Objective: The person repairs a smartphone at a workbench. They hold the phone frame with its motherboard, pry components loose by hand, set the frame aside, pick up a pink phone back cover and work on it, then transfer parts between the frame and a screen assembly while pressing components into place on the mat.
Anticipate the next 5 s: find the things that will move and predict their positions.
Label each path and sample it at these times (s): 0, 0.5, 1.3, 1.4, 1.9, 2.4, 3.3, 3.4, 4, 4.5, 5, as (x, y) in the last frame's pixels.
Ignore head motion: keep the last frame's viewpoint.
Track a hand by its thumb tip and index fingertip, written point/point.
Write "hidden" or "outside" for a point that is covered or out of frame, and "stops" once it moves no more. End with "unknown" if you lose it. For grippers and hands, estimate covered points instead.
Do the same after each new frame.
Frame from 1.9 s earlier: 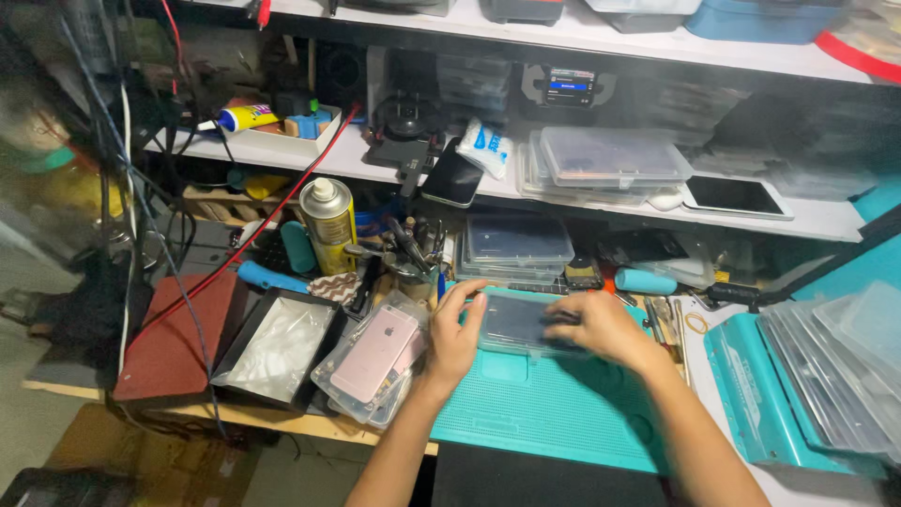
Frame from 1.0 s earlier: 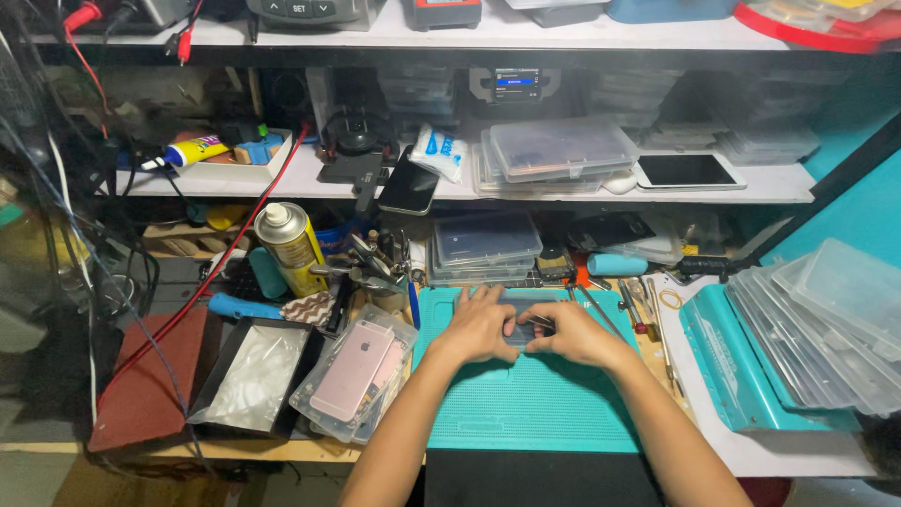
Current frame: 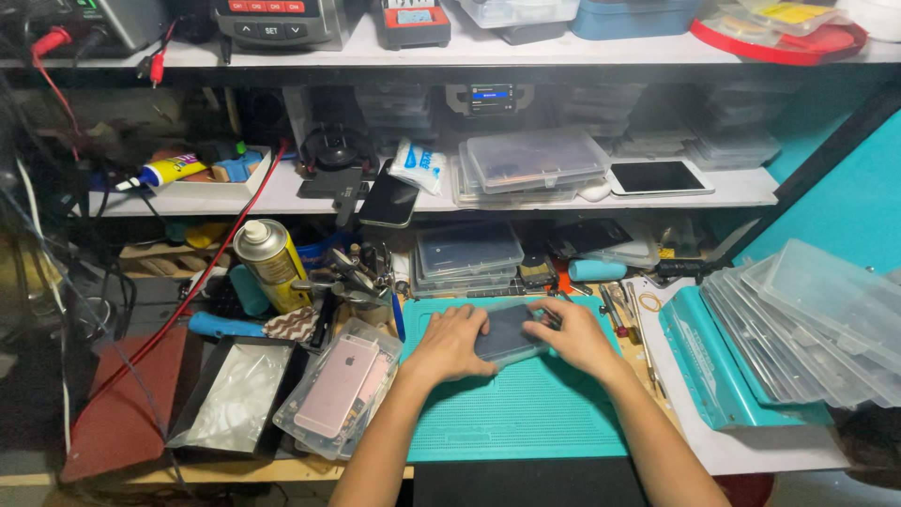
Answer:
clear plastic case with dark phone: (508, 334) (514, 300) (512, 294) (514, 294) (529, 286) (539, 275) (556, 270) (564, 273) (482, 333) (392, 372) (338, 373)
clear plastic case with pink iPhone: (336, 384) (336, 384) (361, 368) (357, 368) (365, 364) (314, 356) (489, 356) (495, 349) (376, 388) (340, 357) hidden
silver metal tweezers: (548, 318) (561, 315) (581, 310) (583, 309) (595, 307) (605, 302) (619, 304) (627, 304) (552, 314) (464, 337) (423, 327)
left hand: (492, 374)/(481, 333) (523, 343)/(496, 296) (393, 387)/(354, 322) (386, 382)/(349, 324) (404, 383)/(359, 320) (360, 363)/(299, 316) (515, 386)/(486, 326) (522, 382)/(497, 323) (408, 422)/(369, 362) (302, 358)/(299, 346) (402, 352)/(398, 341)
right hand: (526, 330)/(531, 311) (554, 288)/(553, 317) (569, 277)/(562, 308) (572, 277)/(564, 307) (591, 273)/(583, 289) (602, 267)/(597, 282) (622, 267)/(612, 281) (629, 268)/(619, 283) (539, 290)/(536, 307) (442, 318)/(447, 340) (406, 333)/(402, 345)

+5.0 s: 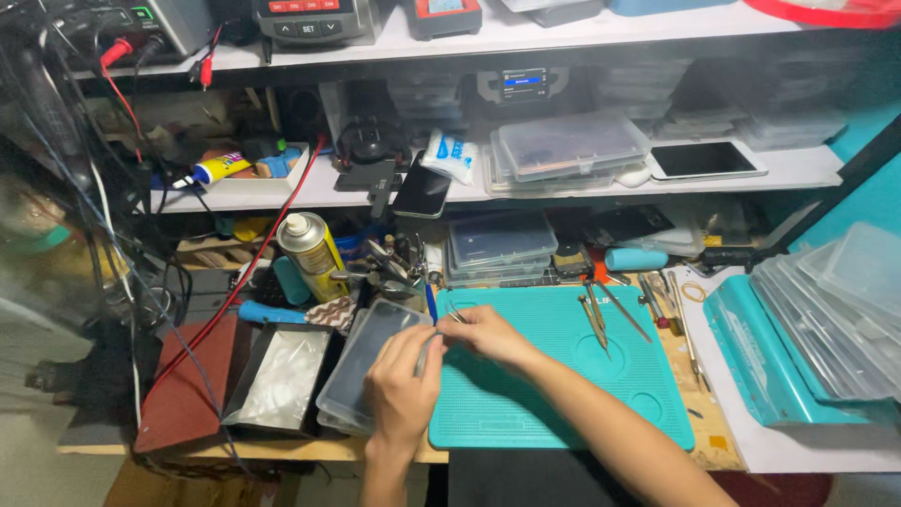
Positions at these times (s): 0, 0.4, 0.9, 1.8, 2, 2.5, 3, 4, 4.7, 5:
clear hinged case for bronze phone: (570, 144) (570, 144) (570, 144) (575, 212) (558, 261) (536, 310) (535, 331) (528, 314) (537, 309) (540, 331)
phone frame with motherboard: hidden hidden hidden (563, 223) (552, 271) (533, 315) (526, 336) (544, 337) (535, 338) (533, 339)
pink-bronze phone back cover: hidden hidden hidden (563, 222) (552, 270) (533, 314) (526, 334) (549, 336) (541, 336) (539, 337)
silver metal tweezers: (456, 317) (562, 286) (571, 289) (615, 281) (597, 305) (556, 339) (531, 368) (532, 259) (606, 290) (592, 300)
left hand: (436, 341)/(431, 331) (512, 294)/(490, 247) (513, 281)/(490, 245) (517, 258)/(516, 239) (509, 309)/(508, 288) (487, 328)/(494, 323) (493, 341)/(473, 312) (555, 360)/(547, 328) (533, 363)/(534, 310) (531, 363)/(529, 310)
right hand: (440, 323)/(435, 335) (548, 287)/(536, 288) (559, 285)/(544, 287) (598, 272)/(580, 269) (570, 296)/(565, 309) (536, 349)/(553, 331) (540, 372)/(531, 344) (530, 255)/(531, 246) (592, 303)/(606, 297) (583, 322)/(597, 303)

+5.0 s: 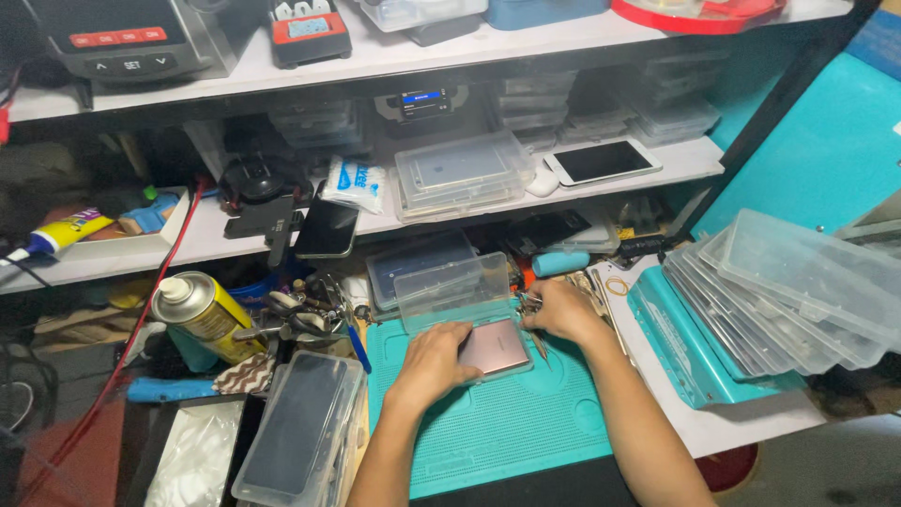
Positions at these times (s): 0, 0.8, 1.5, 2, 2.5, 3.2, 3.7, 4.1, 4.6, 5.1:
phone frame with motherboard: (477, 352) (487, 338) (474, 298) (452, 288) (460, 296) (465, 294) (460, 293) (424, 290) (386, 307) (381, 309)
pink-bronze phone back cover: (483, 349) (487, 329) (473, 296) (456, 284) (464, 290) (482, 264) (487, 268) (503, 251) (446, 290) (456, 290)
silver metal tweezers: (529, 301) (516, 309) (544, 272) (518, 288) (513, 312) (531, 292) (530, 292) (550, 278) (470, 277) (468, 260)
left hand: (478, 377)/(469, 322) (484, 335)/(475, 306) (391, 301)/(447, 259) (475, 310)/(446, 252) (480, 318)/(466, 274) (478, 307)/(469, 277) (459, 289)/(465, 277) (431, 294)/(423, 278) (399, 317)/(389, 309) (393, 319)/(384, 314)
right hand: (524, 325)/(534, 303) (501, 329)/(500, 321) (514, 266)/(504, 270) (489, 292)/(482, 276) (485, 329)/(477, 286) (515, 274)/(516, 266) (513, 276)/(514, 270) (535, 256)/(535, 248) (483, 272)/(467, 261) (475, 255)/(470, 245)

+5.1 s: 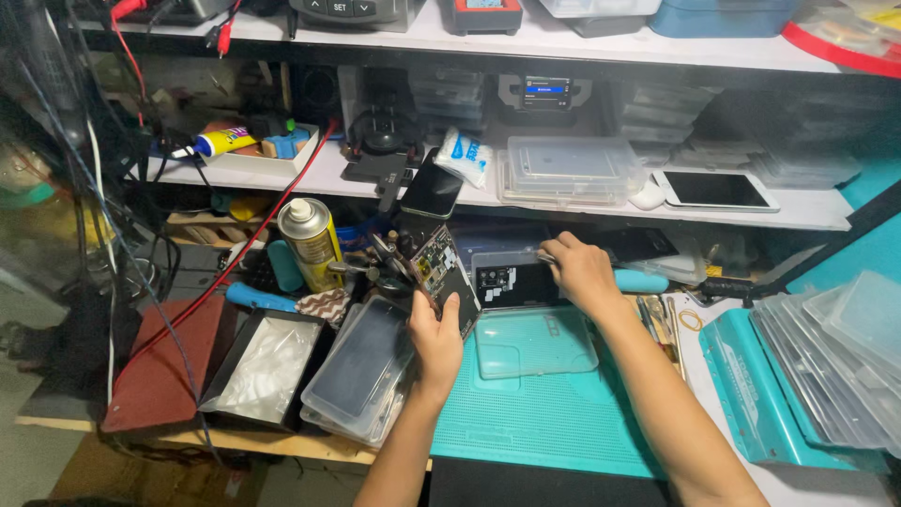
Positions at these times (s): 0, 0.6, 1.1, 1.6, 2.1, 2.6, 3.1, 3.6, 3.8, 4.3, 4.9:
phone frame with motherboard: (445, 283) (470, 271) (499, 279) (501, 302) (502, 309) (500, 304) (511, 308) (499, 301) (492, 296) (498, 308) (507, 312)
pink-bronze phone back cover: (520, 284) (532, 282) (552, 279) stops
silver metal tweezers: (545, 256) (556, 268) (574, 272) (623, 288) (605, 321) (603, 362) (611, 363) stops
slim brass pry tool: (600, 345) (600, 345) (600, 345) (600, 345) (600, 345) (600, 345) (605, 301) (573, 295) (561, 288) (559, 308) (576, 316)
left hand: (454, 295)/(447, 288) (477, 281)/(469, 271) (496, 284)/(495, 256) (502, 299)/(510, 267) (507, 307)/(522, 283) (507, 302)/(521, 277) (517, 301)/(538, 286) (497, 288)/(522, 274) (503, 292)/(511, 272) (514, 304)/(522, 288) (516, 310)/(519, 294)
right hand: (544, 257)/(542, 245) (550, 263)/(553, 252) (566, 282)/(563, 259) (612, 296)/(615, 292) (600, 345)/(618, 340) (587, 329)/(603, 330) (608, 308)/(622, 317) (593, 304)/(592, 302) (575, 304)/(575, 296) (547, 317)/(547, 304) (555, 319)/(563, 304)

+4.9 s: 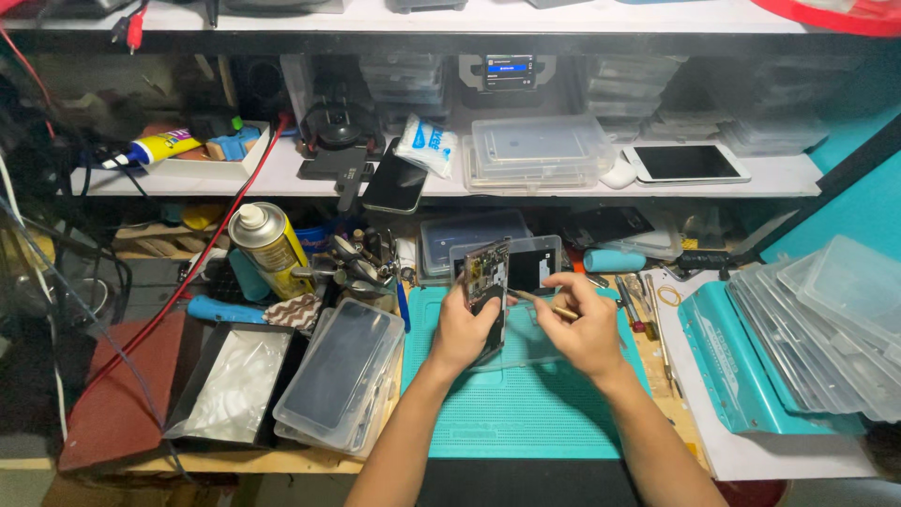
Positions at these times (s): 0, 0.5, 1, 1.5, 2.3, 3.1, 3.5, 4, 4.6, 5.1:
clear hinged case for bronze phone: (522, 325) (522, 325) (522, 325) (522, 325) (522, 325) (522, 325) (545, 315) (530, 314) (533, 313) (534, 306)
phone frame with motherboard: (487, 301) (486, 331) (494, 343) (503, 330) (491, 310) (508, 357) (510, 345) stops
slim brass pry tool: (550, 307) (549, 315) (602, 268) (608, 263) (610, 260) (601, 262) (591, 256) (572, 281) (566, 284) (550, 297)
left hand: (496, 298)/(499, 282) (503, 322)/(490, 287) (500, 328)/(488, 299) (516, 365)/(497, 302) (494, 338)/(480, 281) (531, 334)/(484, 301) (456, 298)/(437, 280) (458, 285)/(448, 267) (455, 292)/(460, 271) (469, 296)/(467, 283)
right hand: (537, 304)/(543, 289) (538, 319)/(550, 316) (579, 271)/(579, 270) (591, 259)/(588, 262) (594, 258)/(591, 258) (583, 253)/(580, 256) (580, 250)/(576, 276) (555, 291)/(565, 284) (541, 294)/(564, 276) (482, 365)/(534, 304)

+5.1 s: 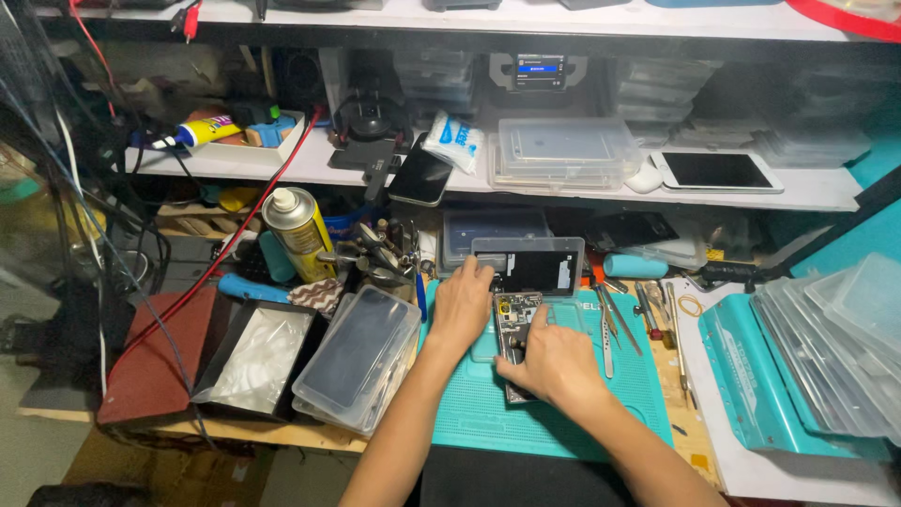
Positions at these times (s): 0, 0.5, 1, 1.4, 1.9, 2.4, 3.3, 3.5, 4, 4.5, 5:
clear hinged case for bronze phone: (549, 304) (551, 301) (547, 297) (539, 284) stops
slim brass pry tool: (567, 299) (549, 313) (530, 326) (617, 273) (557, 298) (550, 302) (539, 306) (537, 301) (557, 295) (555, 298) (549, 298)
left hand: (486, 294)/(485, 281) (491, 272)/(487, 268) (491, 256)/(501, 235) (524, 326)/(526, 282) (532, 341)/(530, 288) (533, 340)/(537, 298) (528, 337)/(525, 307) (530, 328)/(528, 309) (538, 320)/(538, 306) (526, 303)/(528, 291) (531, 317)/(530, 295)
right hand: (495, 362)/(551, 305) (505, 353)/(555, 311) (502, 332)/(544, 314) (603, 269)/(585, 287) (547, 311)/(555, 265) (543, 314)/(541, 274) (531, 312)/(528, 278) (538, 306)/(532, 272) (550, 304)/(549, 267) (548, 306)/(547, 269) (544, 310)/(542, 268)

